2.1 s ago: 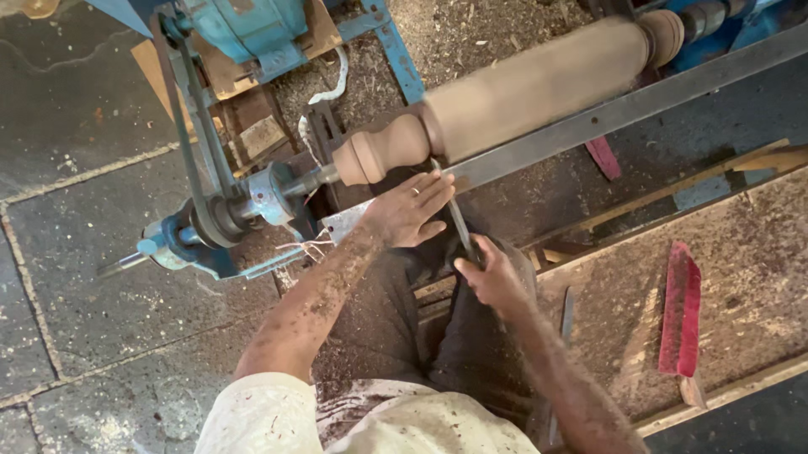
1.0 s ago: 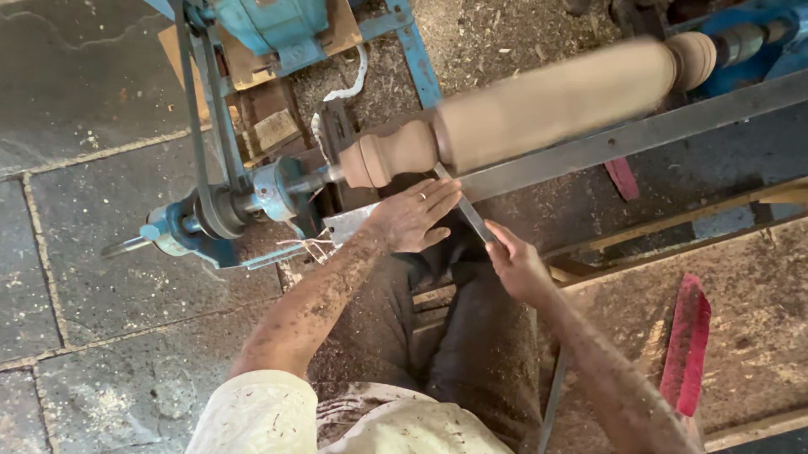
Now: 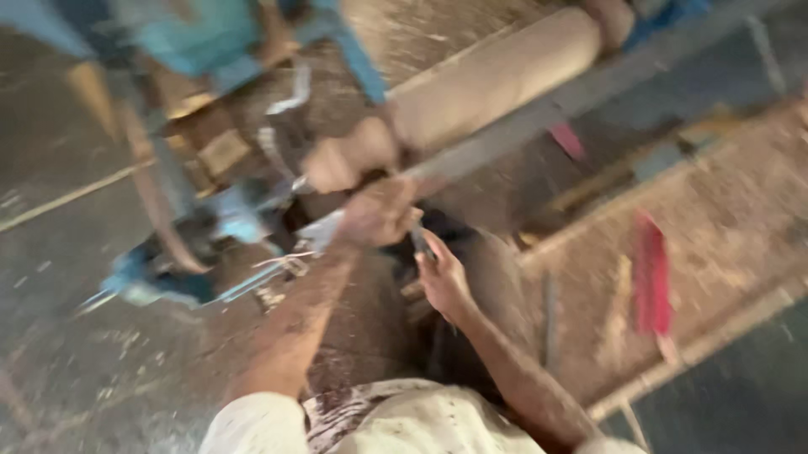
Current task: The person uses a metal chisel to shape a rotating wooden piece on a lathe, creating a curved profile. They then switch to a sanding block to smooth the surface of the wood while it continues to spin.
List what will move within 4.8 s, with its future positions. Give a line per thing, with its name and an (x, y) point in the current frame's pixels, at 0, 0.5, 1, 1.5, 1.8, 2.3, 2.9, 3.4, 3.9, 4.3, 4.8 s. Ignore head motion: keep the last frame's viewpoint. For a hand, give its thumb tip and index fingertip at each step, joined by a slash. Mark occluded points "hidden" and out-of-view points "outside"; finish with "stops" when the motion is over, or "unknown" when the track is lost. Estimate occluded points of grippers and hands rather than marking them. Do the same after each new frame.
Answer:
narrow flat metal chisel: (423, 246) (570, 321) (555, 329) stops
wide blue chisel with wooden handle: (664, 343) (664, 343) (686, 340) (771, 347) (509, 237) (452, 186) (442, 189) (423, 212) (404, 224) (387, 230) (367, 240)
left hand: (417, 214)/(412, 182) (393, 228)/(389, 203) (391, 262)/(382, 241) (397, 227)/(369, 193) (455, 243)/(447, 207) (397, 223)/(405, 185) (396, 217)/(400, 182) (391, 214)/(393, 184) (393, 213)/(389, 181) (389, 215)/(386, 182) (394, 214)/(379, 184)
right hand: (417, 255)/(418, 232) (544, 344)/(559, 325) (652, 336)/(665, 329) (687, 387)/(694, 385) (513, 287)/(526, 266) (472, 226)/(473, 211) (467, 235)/(470, 211) (444, 261)/(456, 238) (419, 270)/(434, 249) (398, 276)/(415, 263) (372, 283)/(392, 265)

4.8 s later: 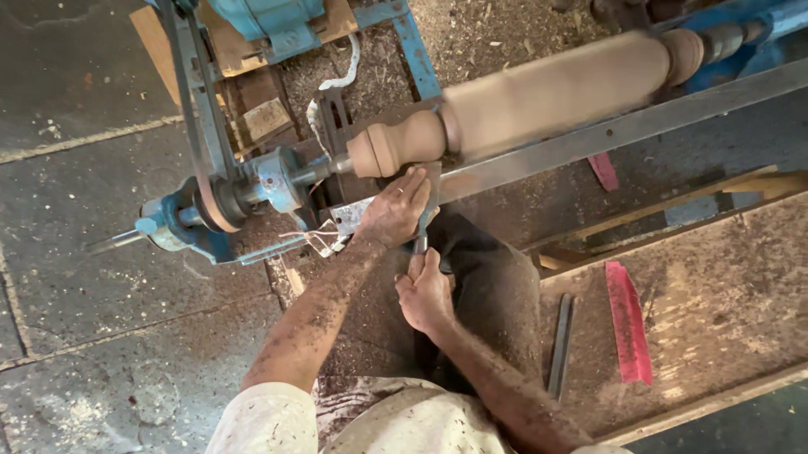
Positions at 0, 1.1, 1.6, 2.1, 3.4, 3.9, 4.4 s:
wide blue chisel with wooden handle: (422, 235) (466, 221) (483, 215) (458, 226) stops
left hand: (433, 211)/(425, 180) (429, 217)/(437, 179) (428, 221)/(442, 181) (435, 211)/(438, 180) (416, 230)/(431, 198) (416, 218)/(425, 189) (411, 217)/(425, 189)
right hand: (400, 275)/(422, 261) (472, 268)/(479, 239) (497, 256)/(493, 233) (453, 273)/(463, 241) (468, 254)/(456, 257) (458, 251)/(451, 237) (458, 251)/(450, 238)

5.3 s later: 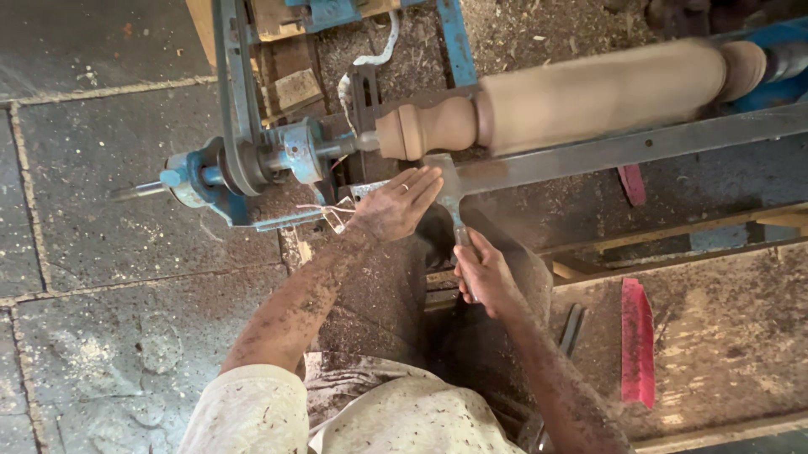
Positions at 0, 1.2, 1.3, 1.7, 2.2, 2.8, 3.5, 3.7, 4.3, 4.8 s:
narrow flat metal chisel: (574, 337) (574, 337) (574, 337) (574, 337) (574, 337) (574, 337) (574, 337) (574, 337) outside (434, 280)
wide blue chisel with wooden handle: (458, 227) (388, 242) (386, 240) (382, 235) (384, 236) (410, 249) (620, 386) (598, 384) stops
left hand: (423, 203)/(435, 177) (387, 211)/(397, 187) (386, 213)/(397, 184) (391, 216)/(398, 177) (390, 214)/(397, 177) (393, 215)/(391, 174) (490, 261)/(483, 256) (470, 267)/(460, 242) (384, 219)/(360, 182) (458, 251)/(461, 218)
right hand: (457, 248)/(453, 231) (385, 273)/(403, 247) (383, 268)/(401, 243) (378, 263)/(398, 239) (378, 263)/(400, 237) (405, 269)/(413, 252) (576, 390)/(599, 394) (547, 369)/(562, 369) (550, 373)/(559, 376) (540, 339)/(537, 348)

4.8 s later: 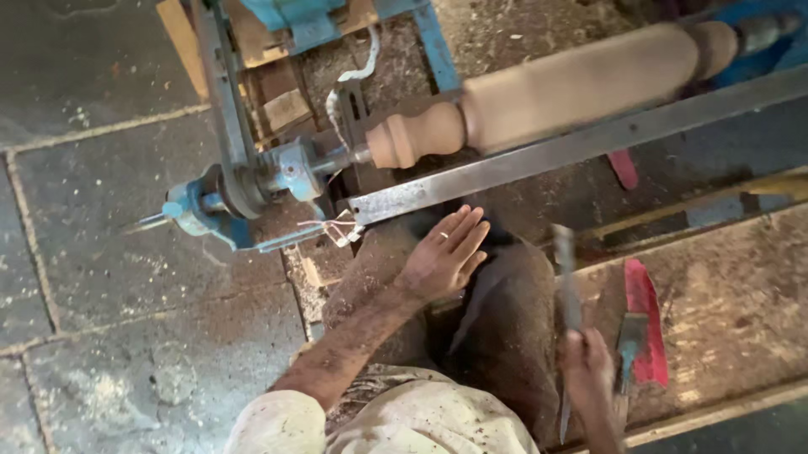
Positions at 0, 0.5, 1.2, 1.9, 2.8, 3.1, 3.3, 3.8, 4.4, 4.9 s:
narrow flat metal chisel: (571, 322) (484, 240) (503, 208) (501, 205) (495, 209) (493, 214) (490, 216) (480, 224) (456, 241) (437, 253)
left hand: (484, 255)/(484, 223) (431, 223)/(459, 193) (444, 219)/(459, 184) (442, 219)/(455, 183) (441, 216)/(454, 183) (442, 219)/(454, 185) (444, 218)/(451, 184) (452, 219)/(451, 184) (451, 215)/(443, 187) (447, 211)/(438, 188)
right hand: (571, 334)/(569, 342) (481, 262)/(489, 250) (506, 220)/(496, 206) (504, 215)/(497, 201) (500, 219)/(494, 203) (499, 227)/(494, 209) (496, 228)/(492, 212) (480, 233)/(479, 214) (457, 256)/(464, 234) (436, 261)/(446, 239)

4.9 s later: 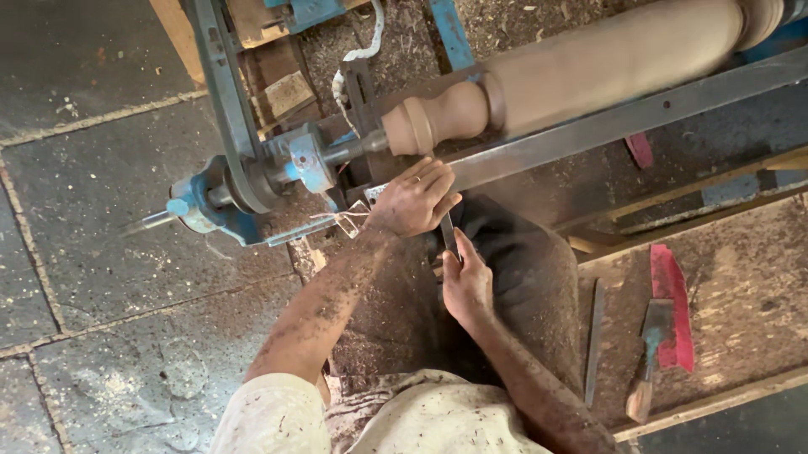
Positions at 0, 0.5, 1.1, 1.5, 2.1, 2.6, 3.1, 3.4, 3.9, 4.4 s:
narrow flat metal chisel: (451, 242) (434, 247) (435, 242) (438, 236) (445, 231) (465, 223) (458, 225) (448, 229) (431, 235) (428, 236)
left hand: (459, 198)/(449, 175) (455, 194)/(445, 177) (427, 212)/(445, 187) (427, 208)/(445, 181) (431, 202)/(446, 174) (429, 203)/(452, 172) (437, 199)/(448, 172) (437, 197)/(445, 175) (434, 194)/(437, 178) (431, 193)/(431, 180)
right hand: (447, 251)/(457, 228) (427, 255)/(443, 231) (432, 250)/(426, 247) (434, 242)/(428, 240) (447, 239)/(437, 237) (469, 231)/(460, 229) (461, 234)/(453, 224) (449, 236)/(439, 237) (426, 242)/(423, 232) (420, 242)/(419, 232)

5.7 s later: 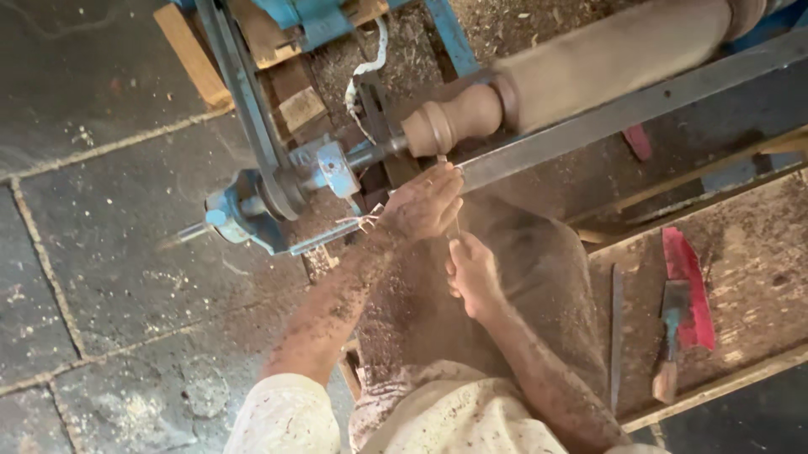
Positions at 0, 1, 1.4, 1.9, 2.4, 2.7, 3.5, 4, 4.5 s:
narrow flat metal chisel: (456, 235) (488, 222) (494, 217) (499, 208) (504, 208) (508, 205) (499, 207) (489, 218) (473, 233)
left hand: (460, 203)/(460, 178) (460, 220)/(463, 177) (458, 220)/(467, 176) (456, 223)/(471, 177) (464, 219)/(474, 173) (465, 216)/(471, 171) (468, 214)/(469, 170) (476, 217)/(466, 175) (475, 213)/(462, 175)
right hand: (453, 242)/(444, 237) (492, 231)/(482, 231) (500, 225)/(491, 228) (503, 215)/(497, 200) (505, 213)/(497, 198) (507, 209)/(499, 194) (503, 214)/(496, 198) (491, 227)/(486, 212) (468, 241)/(472, 219)

